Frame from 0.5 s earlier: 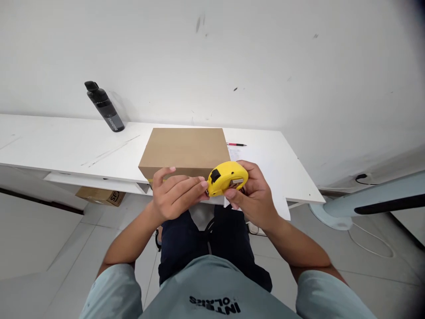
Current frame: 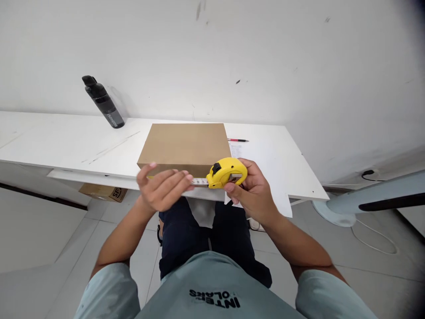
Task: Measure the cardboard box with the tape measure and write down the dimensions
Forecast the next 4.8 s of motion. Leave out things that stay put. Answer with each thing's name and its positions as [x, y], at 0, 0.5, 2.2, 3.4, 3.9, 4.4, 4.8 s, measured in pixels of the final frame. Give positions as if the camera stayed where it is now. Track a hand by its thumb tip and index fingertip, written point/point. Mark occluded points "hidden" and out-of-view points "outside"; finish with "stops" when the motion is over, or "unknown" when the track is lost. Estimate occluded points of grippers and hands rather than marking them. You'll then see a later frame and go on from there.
brown cardboard box with yellow tape: [185, 151] [185, 151] [185, 151] [182, 153] [175, 153] [178, 161] [174, 153]
yellow tape measure: [227, 173] [259, 149] [258, 174] [215, 202] [220, 236] [176, 251] [196, 226]
left hand: [189, 182]/[190, 181] [121, 163]/[120, 157] [173, 206]/[173, 207] [156, 187]/[150, 177] [124, 169]/[115, 157] [147, 121]/[148, 129] [114, 121]/[132, 122]
right hand: [221, 185]/[229, 165] [254, 158]/[261, 136] [249, 185]/[254, 162] [216, 207]/[221, 179] [231, 258]/[222, 188] [185, 289]/[171, 198] [199, 245]/[197, 187]

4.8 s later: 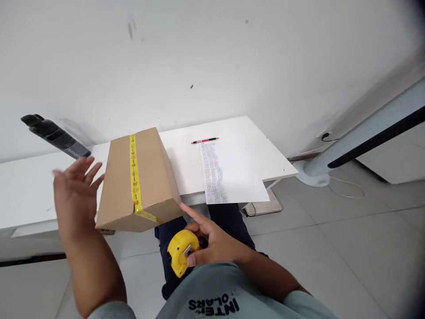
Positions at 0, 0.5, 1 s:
yellow tape measure: [183, 252] [182, 248] [192, 220]
left hand: [64, 165]/[90, 158] [171, 275]/[171, 272] unknown
right hand: [187, 274]/[177, 205] [183, 269]/[176, 230] [191, 239]/[194, 206]

